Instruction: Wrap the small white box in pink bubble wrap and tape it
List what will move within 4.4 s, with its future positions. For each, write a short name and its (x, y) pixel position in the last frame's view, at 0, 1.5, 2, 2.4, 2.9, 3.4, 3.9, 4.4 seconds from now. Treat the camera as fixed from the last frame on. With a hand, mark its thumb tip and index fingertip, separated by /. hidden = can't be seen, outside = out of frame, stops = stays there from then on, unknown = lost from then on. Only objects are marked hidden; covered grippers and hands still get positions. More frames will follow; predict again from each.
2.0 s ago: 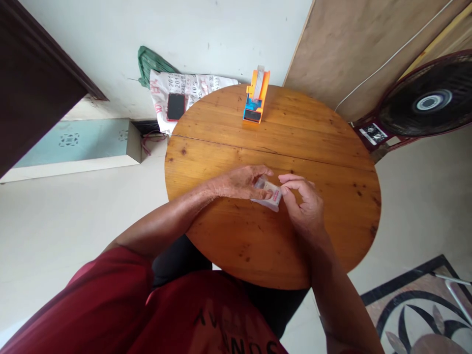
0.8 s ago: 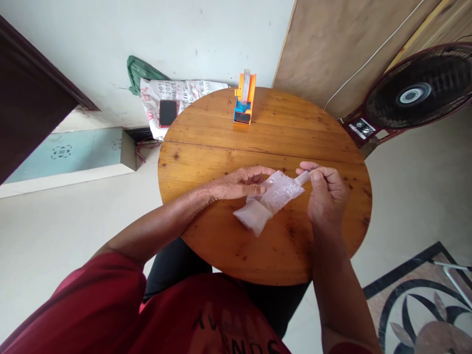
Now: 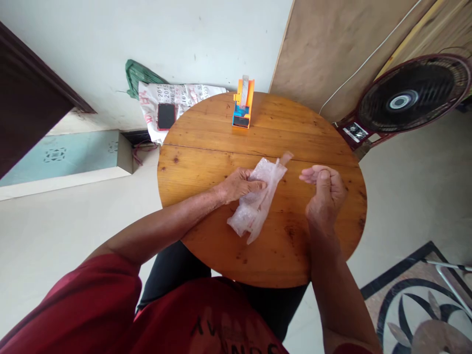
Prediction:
pink bubble wrap sheet: hidden (267, 194) (267, 180) (268, 181) (269, 181) (264, 191) (259, 193) (254, 205)
small white box with red logo: hidden (253, 205) (258, 196) (260, 195) (263, 196) (261, 197) (261, 197) hidden
right hand: (322, 172)/(310, 173) (288, 173)/(276, 175) (307, 167)/(301, 174) (306, 165)/(302, 171) (305, 165)/(300, 171) (304, 167)/(299, 174) (303, 167)/(299, 173) (341, 179)/(334, 176)

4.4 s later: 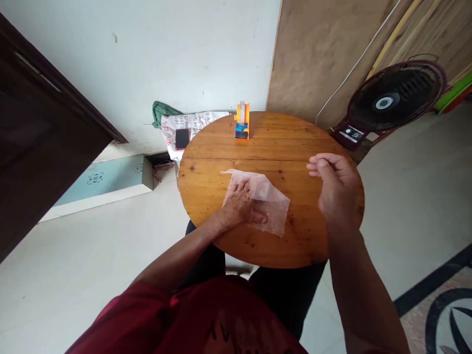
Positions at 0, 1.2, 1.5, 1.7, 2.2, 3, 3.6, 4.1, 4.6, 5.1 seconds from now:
pink bubble wrap sheet: (258, 201) (258, 194) (261, 192) (261, 192) (257, 192) (262, 195) (262, 193) stops
small white box with red logo: hidden (264, 190) (283, 184) (310, 185) (318, 184) stops
left hand: (263, 220)/(258, 180) (261, 220)/(259, 175) (262, 222)/(259, 180) (262, 223)/(260, 181) (263, 222)/(260, 181) (263, 204)/(265, 180) (262, 206)/(263, 177) (259, 199)/(261, 175) (251, 203)/(260, 175) (252, 204)/(261, 175)
right hand: (316, 163)/(311, 162) (266, 198)/(259, 179) (281, 191)/(280, 177) (306, 190)/(310, 175) (266, 198)/(257, 189) (275, 188)/(273, 171) (268, 202)/(270, 174) (272, 204)/(273, 173) stops

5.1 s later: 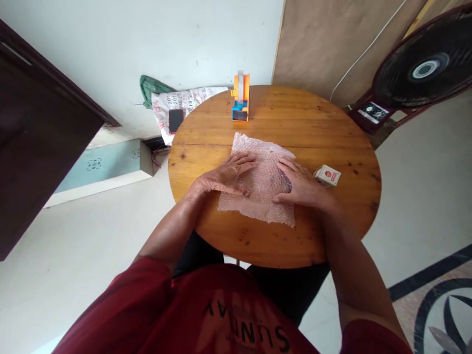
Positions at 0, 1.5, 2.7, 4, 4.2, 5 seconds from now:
small white box with red logo: (328, 176) (325, 179) (268, 155) (264, 176) (264, 177) (259, 176)
left hand: (250, 198)/(261, 164) (254, 199)/(264, 175) (254, 200)/(269, 171) (250, 198)/(262, 161) (250, 199)/(262, 162) (247, 215)/(251, 200)
right hand: (273, 198)/(273, 161) (302, 184)/(302, 161) (253, 148)/(259, 150) (265, 186)/(262, 168) (264, 186)/(261, 168) (265, 190)/(261, 170)

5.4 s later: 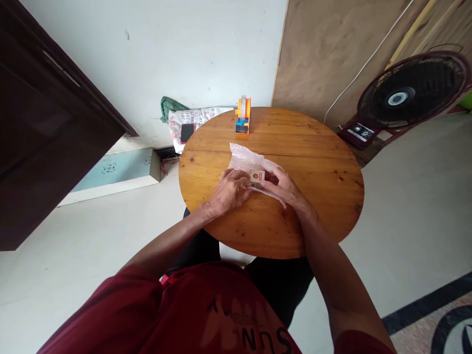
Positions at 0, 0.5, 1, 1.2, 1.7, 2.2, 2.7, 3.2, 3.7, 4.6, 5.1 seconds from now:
pink bubble wrap sheet: (254, 174) (258, 172) (258, 173) (258, 170) (257, 171) (257, 168) (255, 169) (255, 169) (255, 169) (261, 167) (262, 167)
left hand: (249, 189)/(250, 189) (257, 175)/(252, 176) (256, 177)/(251, 177) (257, 177)/(251, 178) (256, 176)/(251, 176) (254, 175)/(253, 173) (243, 171)/(236, 165) (239, 176)/(229, 179) (246, 178)/(233, 168) (252, 173)/(251, 172) (253, 171)/(249, 169)
right hand: (259, 182)/(259, 171) (274, 168)/(262, 170) (268, 176)/(264, 176) (266, 178)/(267, 181) (269, 180)/(271, 185) (264, 180)/(261, 174) (261, 181)/(255, 179) stops

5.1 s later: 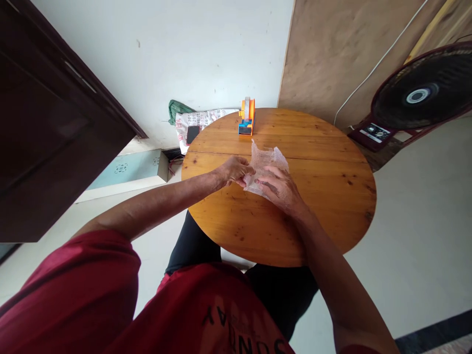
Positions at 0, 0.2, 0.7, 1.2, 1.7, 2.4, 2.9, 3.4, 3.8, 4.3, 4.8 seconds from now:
left hand: (254, 173)/(250, 172) (257, 177)/(255, 177) (255, 186)/(258, 189) (254, 189)/(261, 187) (256, 193)/(265, 188) (256, 193)/(266, 189) (257, 193)/(265, 190) (257, 193)/(267, 189) (255, 193)/(260, 189) (252, 190)/(257, 185) (263, 189)/(257, 186)
right hand: (261, 184)/(256, 182) (262, 185)/(256, 183) (263, 187)/(263, 178) (271, 180)/(272, 176) (273, 185)/(275, 183) (278, 190)/(284, 186) (276, 187)/(283, 195) (265, 179)/(269, 186) (265, 182)/(262, 189) (261, 183)/(258, 189) (262, 184)/(257, 189)

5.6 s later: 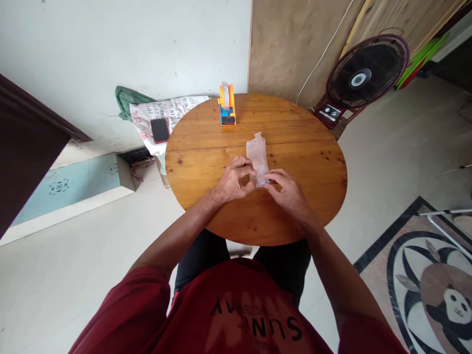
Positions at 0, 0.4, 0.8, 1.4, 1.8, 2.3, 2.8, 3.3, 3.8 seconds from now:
left hand: (256, 181)/(257, 177) (258, 186)/(263, 180) (257, 186)/(265, 182) (256, 176)/(258, 175) (256, 175)/(258, 175) (262, 177)/(258, 175) (260, 178)/(262, 180) (262, 179)/(271, 172) (262, 178)/(269, 176)
right hand: (267, 184)/(261, 180) (272, 179)/(267, 181) (269, 177)/(265, 180) (269, 183)/(257, 182) (264, 181)/(257, 182) (263, 183)/(261, 166) (276, 166)/(262, 162) (266, 165)/(261, 171) (276, 153)/(277, 150)

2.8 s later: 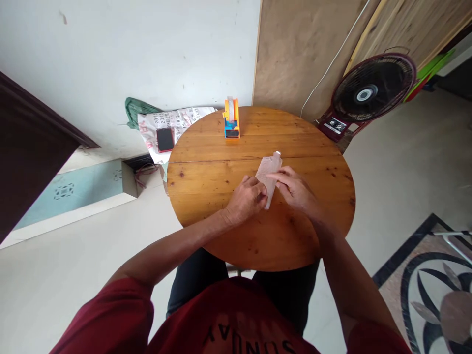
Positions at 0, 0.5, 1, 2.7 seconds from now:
left hand: (263, 195)/(264, 197) (265, 197)/(274, 189) (264, 195)/(272, 193) (264, 197)/(266, 189)
right hand: (279, 184)/(265, 179) (269, 182)/(264, 187) (280, 169)/(281, 165) (269, 177)/(273, 177)

